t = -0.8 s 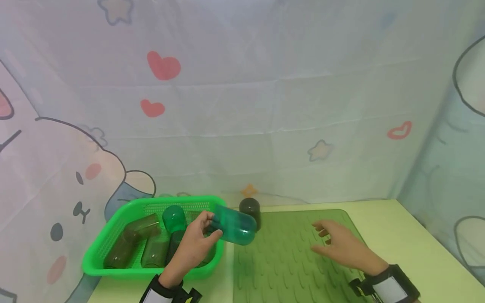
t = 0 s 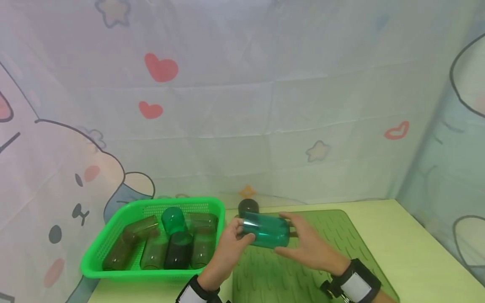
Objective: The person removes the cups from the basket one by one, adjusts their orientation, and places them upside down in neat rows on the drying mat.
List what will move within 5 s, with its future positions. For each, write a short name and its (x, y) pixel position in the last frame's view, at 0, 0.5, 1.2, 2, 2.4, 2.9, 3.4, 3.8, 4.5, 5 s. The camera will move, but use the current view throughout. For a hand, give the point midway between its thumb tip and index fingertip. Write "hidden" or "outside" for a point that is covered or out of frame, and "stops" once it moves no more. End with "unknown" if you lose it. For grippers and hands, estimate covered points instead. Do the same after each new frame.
teal plastic cup: (266, 231) (271, 231) (289, 231) (292, 219) (291, 217) stops
left hand: (259, 222) (262, 222) (251, 237) (230, 244) (231, 245) (233, 247) (233, 245) (232, 244) (209, 224) (213, 220)
right hand: (280, 224) (277, 222) (294, 221) (291, 207) (290, 205) (286, 204) (290, 201) (305, 217) (312, 237) (314, 242)

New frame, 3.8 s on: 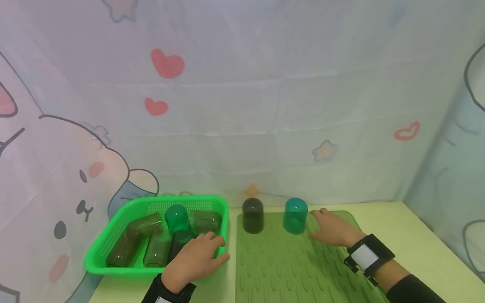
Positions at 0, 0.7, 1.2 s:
left hand: (236, 244) (212, 224) (217, 219)
right hand: (310, 218) (318, 239) (319, 244)

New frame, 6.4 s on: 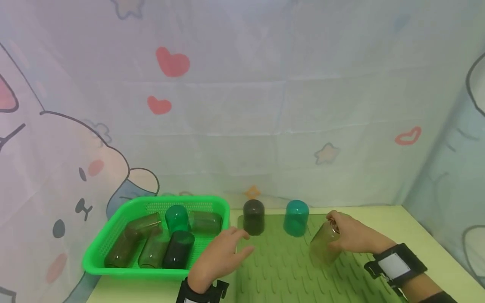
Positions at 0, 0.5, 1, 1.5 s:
clear pinkish-brown plastic cup: (325, 244) (332, 222) (331, 218) (332, 217)
right hand: (324, 225) (329, 207) (326, 203) (331, 206)

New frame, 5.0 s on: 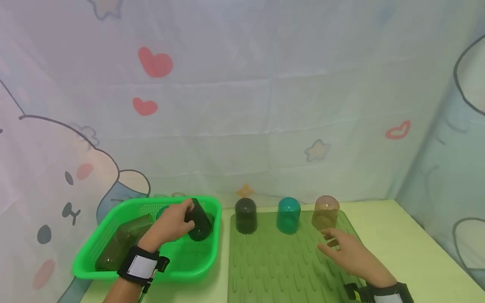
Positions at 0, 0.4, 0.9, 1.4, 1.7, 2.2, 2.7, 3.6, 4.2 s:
black plastic cup: (198, 221) (218, 224) (259, 235) (278, 241) (281, 240) (282, 243) (262, 241) (247, 245) (248, 246)
left hand: (205, 214) (219, 216) (252, 224) (269, 231) (270, 228) (257, 234) (242, 233) (234, 233) (227, 233)
right hand: (318, 233) (311, 231) (297, 232) (288, 232) (291, 232) (289, 233) (268, 227) (246, 228) (262, 223)

